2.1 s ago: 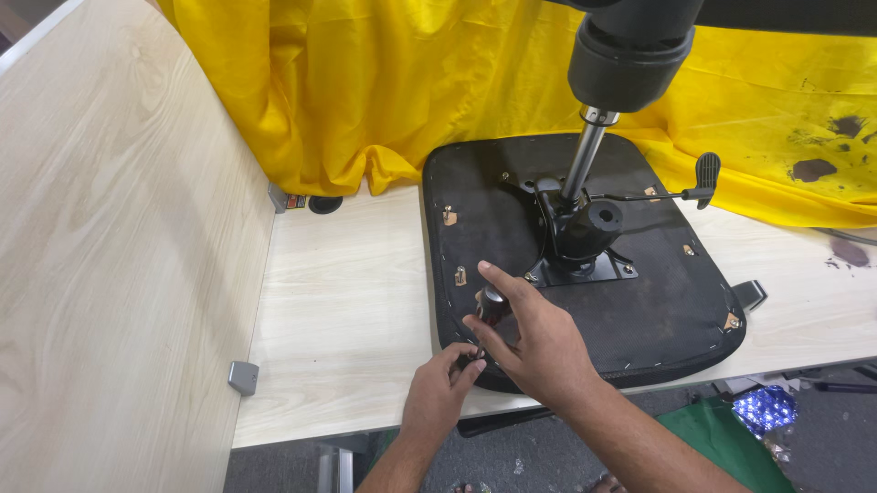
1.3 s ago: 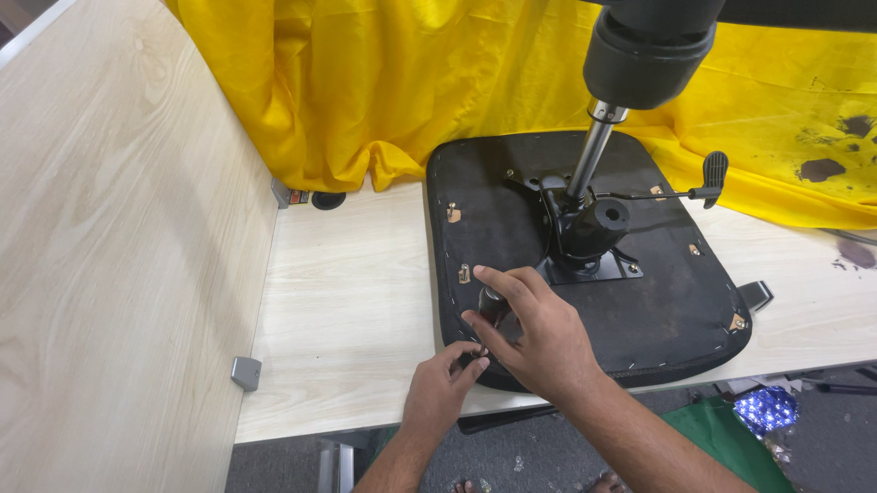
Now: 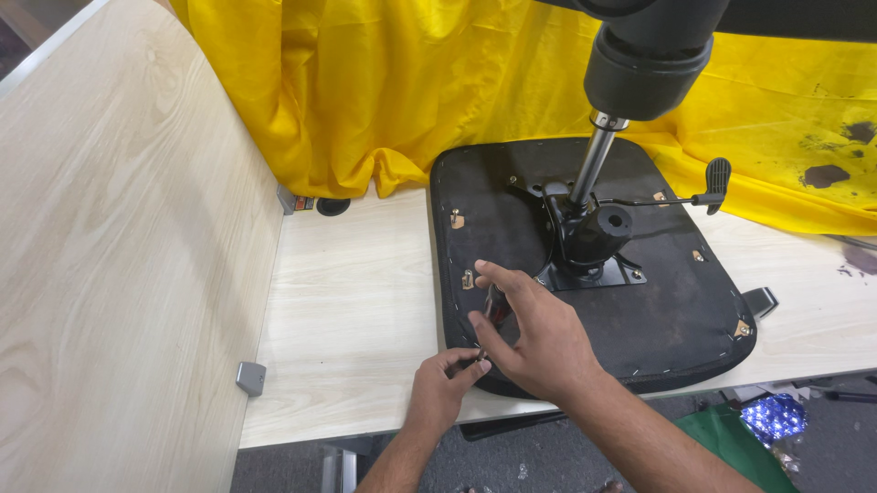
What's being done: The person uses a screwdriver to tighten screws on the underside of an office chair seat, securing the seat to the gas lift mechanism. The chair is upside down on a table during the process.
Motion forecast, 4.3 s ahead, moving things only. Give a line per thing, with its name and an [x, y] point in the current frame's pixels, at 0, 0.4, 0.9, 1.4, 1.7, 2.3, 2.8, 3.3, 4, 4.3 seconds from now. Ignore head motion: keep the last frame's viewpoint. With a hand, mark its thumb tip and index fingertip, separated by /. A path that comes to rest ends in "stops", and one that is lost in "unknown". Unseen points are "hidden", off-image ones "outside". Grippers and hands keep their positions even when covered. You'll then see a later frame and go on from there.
right hand: [479, 321]/[484, 262] [484, 321]/[486, 258] [484, 323]/[485, 259] [473, 320]/[476, 265] [476, 320]/[480, 262] [466, 326]/[463, 272] [465, 331]/[470, 272] [480, 328]/[472, 268] [475, 319]/[480, 263] [477, 325]/[485, 259]

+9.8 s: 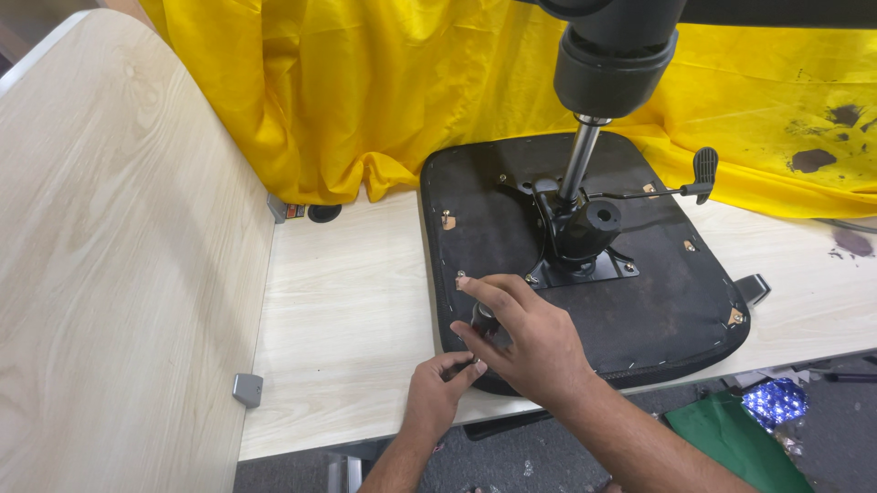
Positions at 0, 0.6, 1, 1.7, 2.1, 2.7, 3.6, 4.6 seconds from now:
dark-handled screwdriver: [482, 323] [479, 323] [485, 318] [486, 317] [483, 315] [527, 313] [690, 245] [690, 243]
left hand: [482, 369]/[474, 365] [481, 367]/[479, 361] [480, 367]/[478, 361] [482, 365]/[480, 362] [482, 367]/[475, 363] [468, 357]/[464, 344] [589, 339]/[578, 313] [641, 329]/[614, 281]
right hand: [463, 331]/[467, 278] [474, 333]/[468, 283] [478, 332]/[468, 275] [482, 335]/[472, 280] [478, 329]/[474, 282] [523, 304]/[528, 264] [699, 232]/[722, 201] [701, 230]/[718, 198]

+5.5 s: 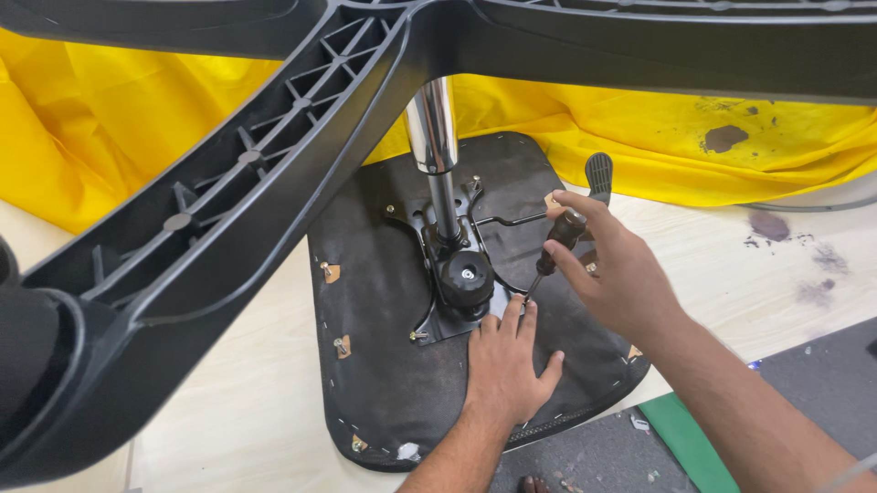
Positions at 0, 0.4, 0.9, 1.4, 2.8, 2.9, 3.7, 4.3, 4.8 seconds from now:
dark-handled screwdriver: [551, 253] [550, 257] [564, 257] [563, 255] [569, 262] [578, 253] [556, 254] stops
left hand: [557, 358]/[527, 304] [556, 358]/[528, 302] [568, 356]/[542, 301] [571, 355]/[540, 301] [573, 357]/[544, 303] [572, 358]/[543, 305] [571, 356]/[540, 306] [577, 359]/[544, 306] [577, 361]/[543, 306]
right hand: [550, 253]/[557, 196] [552, 250]/[557, 195] [560, 258]/[563, 201] [541, 258]/[542, 206] [550, 261]/[553, 207] [564, 261]/[572, 203] [550, 262]/[539, 207] [558, 261]/[554, 200] [555, 267]/[550, 206]

